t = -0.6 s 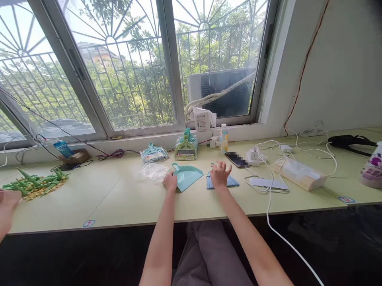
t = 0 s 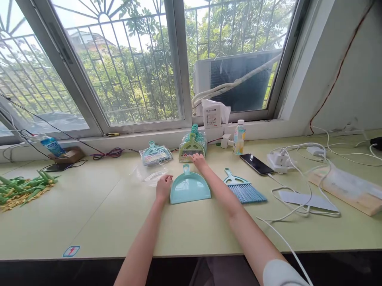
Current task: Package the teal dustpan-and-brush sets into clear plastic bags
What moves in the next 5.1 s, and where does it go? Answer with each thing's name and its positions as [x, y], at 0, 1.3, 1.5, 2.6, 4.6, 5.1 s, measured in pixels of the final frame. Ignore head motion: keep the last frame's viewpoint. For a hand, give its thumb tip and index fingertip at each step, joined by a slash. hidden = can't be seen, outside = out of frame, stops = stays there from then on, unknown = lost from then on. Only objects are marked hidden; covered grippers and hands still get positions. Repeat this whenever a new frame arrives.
teal dustpan: [189, 188] [189, 188] [189, 188] [203, 188] hidden [191, 173]
teal brush with blue bristles: [242, 188] [240, 187] [241, 191] [237, 181] hidden [190, 172]
left hand: [169, 177]/[173, 177] [174, 179]/[175, 180] [175, 180]/[176, 185] [194, 185]/[194, 186] unknown
right hand: [195, 159]/[191, 158] [235, 175]/[239, 174] [233, 178]/[236, 177] [232, 176]/[234, 172] [211, 183]/[200, 179] unknown

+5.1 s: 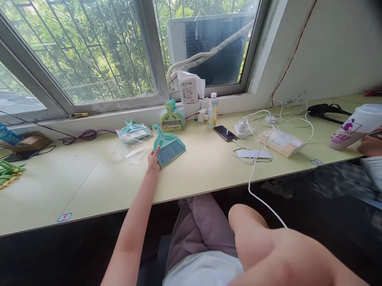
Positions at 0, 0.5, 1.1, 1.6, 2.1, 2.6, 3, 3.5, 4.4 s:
teal dustpan: [168, 147] [170, 148] [174, 150] [173, 150] [178, 151] [167, 146] [164, 144] [161, 145] [160, 149]
teal brush with blue bristles: [168, 148] [169, 149] [173, 150] [173, 151] [178, 151] [169, 146] [166, 143] [166, 143] [168, 146]
printed label card with white back: [253, 154] [253, 154] [241, 155] [237, 156] [204, 148] [174, 153] [179, 148] [174, 149] [175, 152]
left hand: [160, 148]/[160, 148] [163, 149]/[160, 147] [165, 150]/[163, 149] [165, 150]/[162, 149] [167, 150]/[165, 149] [168, 150]/[161, 148] [164, 148]/[158, 146] stops

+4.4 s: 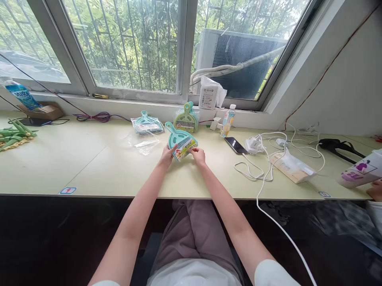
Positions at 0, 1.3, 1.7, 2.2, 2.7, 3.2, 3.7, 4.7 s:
teal dustpan: [181, 142] [182, 141] [182, 142] [186, 143] [191, 140] [191, 140] [189, 142] [182, 147]
teal brush with blue bristles: [181, 141] [181, 141] [182, 141] [185, 141] [190, 138] [189, 139] [188, 141] [180, 146]
printed label card with white back: [186, 149] [187, 148] [187, 147] [191, 146] [195, 144] [195, 144] [194, 146] [186, 149]
clear plastic bag: [145, 145] [145, 145] [145, 145] [152, 147] [168, 151] [149, 151] [148, 148] [155, 138]
left hand: [178, 144]/[177, 142] [181, 149]/[175, 139] [173, 141]/[176, 140] [169, 151]/[165, 146] [177, 150]/[174, 146] [169, 151]/[170, 142] [162, 151]/[160, 140] [166, 149]/[170, 137]
right hand: [189, 149]/[190, 151] [188, 148]/[192, 145] [187, 148]/[191, 145] [190, 148]/[196, 145] [194, 146]/[199, 144] [195, 147]/[199, 144] [194, 148]/[197, 144] [187, 150]/[190, 144]

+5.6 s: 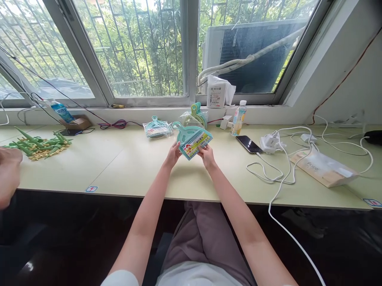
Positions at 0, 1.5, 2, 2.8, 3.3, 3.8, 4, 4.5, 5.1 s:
teal brush with blue bristles: [191, 137] [194, 136] [199, 138] [197, 135] [194, 139] [198, 138] [199, 140] [198, 139] [195, 140]
clear plastic bag: [189, 126] [194, 129] [198, 129] [199, 132] [196, 137] [198, 143] [199, 145] [198, 145] [196, 145]
left hand: [181, 142]/[184, 140] [186, 146]/[185, 142] [192, 149]/[190, 147] [195, 151]/[191, 147] [191, 147]/[188, 142] [187, 144]/[189, 146] [191, 149]/[191, 148] stops
right hand: [197, 146]/[199, 144] [198, 146]/[200, 143] [209, 142]/[207, 143] [201, 144]/[205, 143] [199, 145]/[204, 144] [201, 147]/[206, 145] stops

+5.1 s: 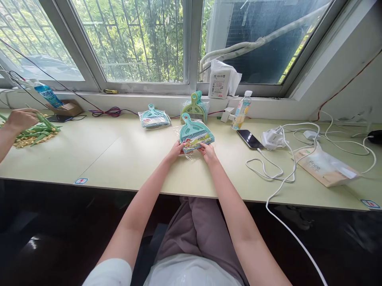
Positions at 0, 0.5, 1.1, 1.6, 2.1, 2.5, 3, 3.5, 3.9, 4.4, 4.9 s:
teal dustpan: [196, 133] [193, 134] [187, 131] [189, 137] [191, 140] [195, 137] [194, 136] stops
teal brush with blue bristles: [195, 133] [192, 133] [186, 130] [188, 136] [191, 139] [195, 136] [194, 135] stops
printed label card with white back: [198, 141] [194, 142] [189, 138] [189, 142] [193, 146] [195, 145] [193, 144] stops
clear plastic bag: [195, 137] [192, 138] [187, 134] [188, 139] [191, 141] [195, 140] [194, 138] stops
left hand: [188, 143]/[189, 140] [185, 144]/[184, 139] [177, 141]/[178, 138] [178, 143]/[181, 142] [186, 148]/[188, 147] [186, 141]/[188, 140] [186, 140]/[178, 131] [182, 139]/[178, 140] [183, 137]/[181, 139] [185, 141]/[182, 140] [185, 142]/[181, 140]
right hand: [201, 143]/[204, 140] [199, 143]/[200, 141] [201, 143]/[203, 132] [201, 139]/[199, 139] [203, 143]/[205, 137] stops

